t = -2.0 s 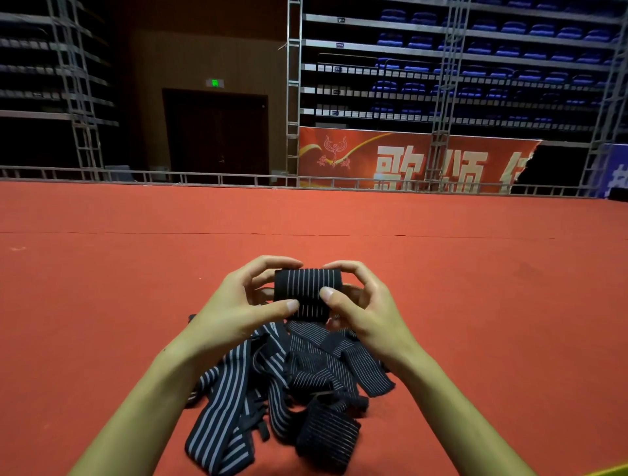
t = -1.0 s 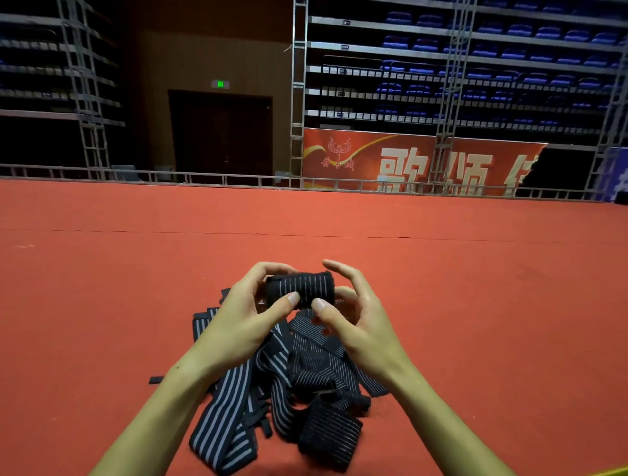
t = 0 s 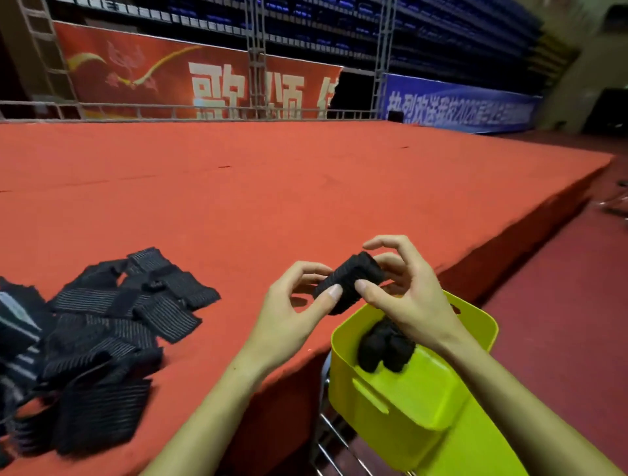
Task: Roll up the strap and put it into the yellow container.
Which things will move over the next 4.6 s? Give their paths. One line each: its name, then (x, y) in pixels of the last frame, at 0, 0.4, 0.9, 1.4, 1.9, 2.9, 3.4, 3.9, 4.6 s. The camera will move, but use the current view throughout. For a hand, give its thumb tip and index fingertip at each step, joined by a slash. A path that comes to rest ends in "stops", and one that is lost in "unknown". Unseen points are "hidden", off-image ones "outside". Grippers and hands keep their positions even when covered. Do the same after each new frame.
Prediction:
black strap with thin white stripes: (348, 282) (415, 323) (396, 345) (383, 345) (384, 340) hidden hidden hidden hidden
black strap with thin white stripes: hidden hidden hidden hidden hidden (76, 293) (76, 293) (76, 293) (54, 291)
left hand: (335, 287)/(332, 275) (400, 347)/(383, 321) (395, 352)/(376, 325) (393, 355)/(374, 328) (389, 349)/(373, 324) (11, 281)/outside outside outside (5, 259)/outside
right hand: (357, 283)/(365, 251) (419, 333)/(427, 310) (399, 365)/(406, 341) (395, 365)/(397, 344) (384, 360)/(396, 343) (72, 292)/(87, 277) (59, 288)/(78, 274) (75, 299)/(87, 274) (52, 283)/(51, 236)

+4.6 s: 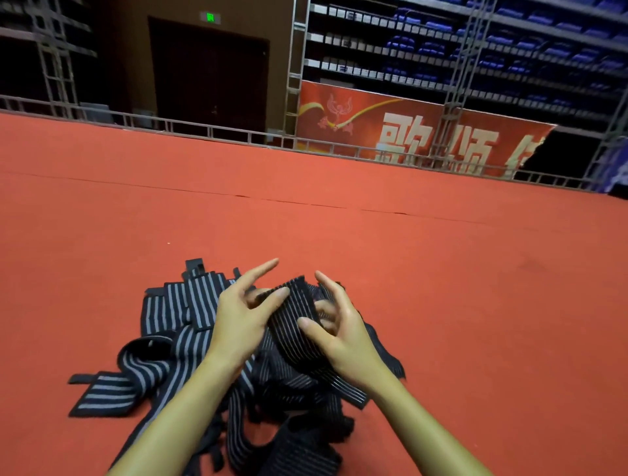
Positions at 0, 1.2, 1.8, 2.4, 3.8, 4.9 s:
black strap with thin white stripes: (297, 324) (228, 294) (226, 307) (249, 306) (261, 302) (271, 316)
left hand: (287, 289)/(279, 258) (223, 195)/(209, 151) (223, 217)/(215, 178) (248, 242)/(245, 217) (275, 260)/(277, 237) (279, 255)/(280, 241)
right hand: (305, 321)/(316, 276) (335, 416)/(328, 367) (318, 358)/(309, 329) (302, 300)/(313, 281) (313, 286)/(333, 226) (334, 322)/(348, 236)

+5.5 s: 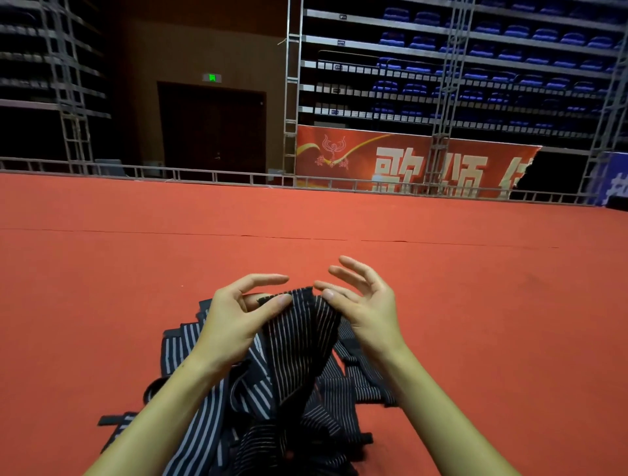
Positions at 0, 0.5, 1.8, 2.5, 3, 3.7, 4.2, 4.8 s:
black strap with thin white stripes: (292, 351) (280, 349) (286, 359) (283, 353) (277, 353) (280, 362) (271, 373) (274, 376)
left hand: (286, 300)/(287, 280) (282, 294)/(284, 281) (285, 300)/(286, 284) (279, 289)/(282, 280) (272, 283)/(274, 272) (278, 290)/(282, 284) (300, 301)/(306, 292) (289, 286)/(294, 283)
right hand: (326, 294)/(342, 261) (315, 310)/(334, 247) (321, 304)/(331, 267) (318, 313)/(320, 277) (311, 315)/(320, 285) (332, 269)/(330, 248) (288, 280)/(288, 249) (298, 295)/(300, 267)

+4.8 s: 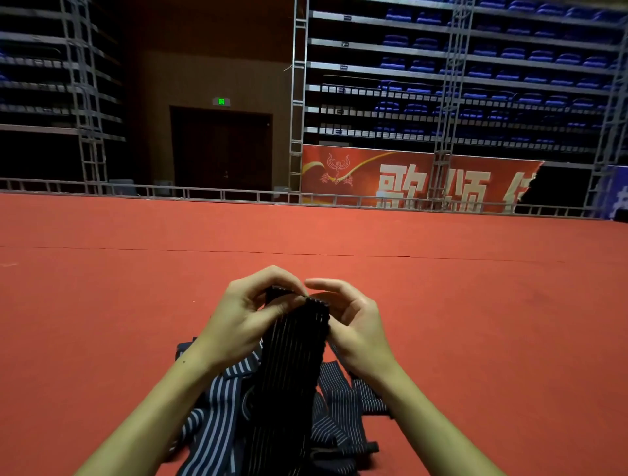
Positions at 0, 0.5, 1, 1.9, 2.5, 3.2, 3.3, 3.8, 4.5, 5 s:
black strap with thin white stripes: (287, 378) (292, 374) (290, 374) (294, 389) (288, 392) (290, 394) (293, 395) (296, 385) (294, 377) (297, 370)
left hand: (300, 298)/(304, 295) (295, 291)/(296, 291) (290, 288)/(294, 286) (289, 281)/(291, 287) (282, 305)/(284, 292) (288, 312)/(292, 297) (288, 313)/(293, 297) (290, 290)/(292, 290) (288, 295)/(286, 299) (286, 303)/(288, 284)
right hand: (308, 306)/(309, 281) (318, 302)/(320, 280) (322, 296)/(316, 282) (327, 298)/(321, 286) (315, 304)/(313, 291) (317, 319)/(318, 302) (317, 314)/(318, 296) (319, 309)/(317, 296) (320, 311)/(317, 295) (322, 315)/(321, 290)

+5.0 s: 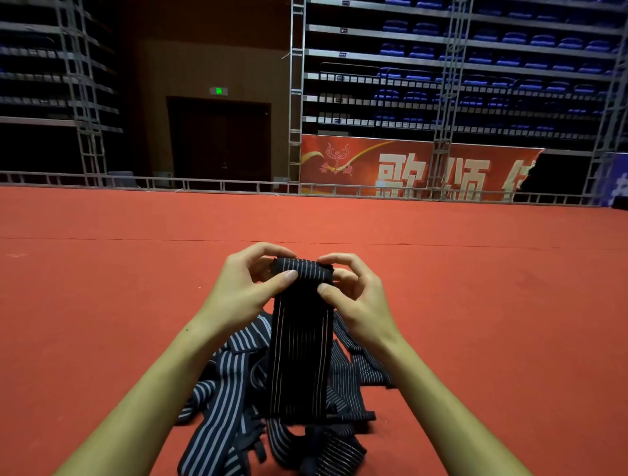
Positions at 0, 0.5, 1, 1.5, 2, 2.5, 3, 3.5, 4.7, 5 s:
black strap with thin white stripes: (301, 334) (300, 324) (300, 325) (295, 324) (299, 322) (302, 307) (297, 322) (303, 316) (298, 292) (294, 279)
left hand: (290, 276)/(292, 259) (285, 268)/(287, 243) (294, 259)/(296, 264) (286, 278)/(283, 256) (288, 279)/(292, 251) (297, 273)/(291, 244) (292, 272)/(293, 263) (295, 287)/(296, 267) (289, 280)/(286, 254) (281, 262)/(278, 243)
right hand: (323, 287)/(321, 264) (317, 267)/(324, 245) (322, 284)/(318, 267) (321, 276)/(323, 255) (322, 270)/(318, 253) (316, 278)/(319, 249) (320, 295)/(318, 270) (324, 283)/(325, 264) (322, 279)/(322, 262) (315, 289)/(321, 262)

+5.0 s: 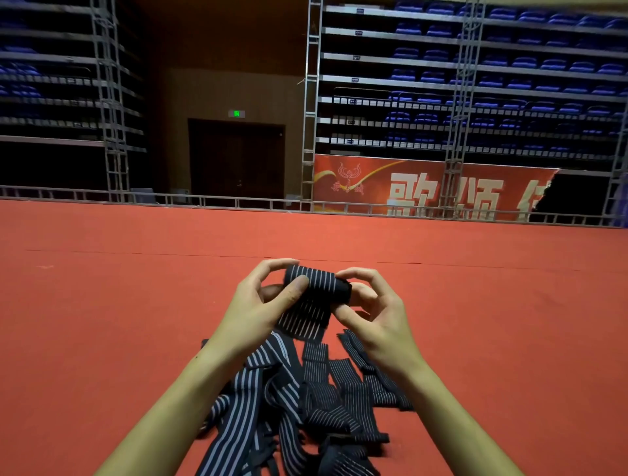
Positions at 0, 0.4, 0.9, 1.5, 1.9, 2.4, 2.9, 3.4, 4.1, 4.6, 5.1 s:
black strap with thin white stripes: (314, 296) (312, 300) (326, 306) (381, 330) (540, 401) outside outside outside hidden hidden hidden
left hand: (303, 281)/(299, 263) (299, 296)/(295, 272) (312, 307)/(311, 286) (374, 333)/(368, 313) (536, 408)/(516, 383) outside outside outside (596, 452)/(577, 429) (301, 354)/(298, 343) (228, 366)/(226, 360)
right hand: (333, 306)/(338, 281) (334, 315)/(340, 282) (335, 318)/(340, 292) (394, 345)/(403, 314) (563, 423)/(567, 388) outside outside outside outside (348, 375)/(354, 362) (261, 355)/(275, 339)

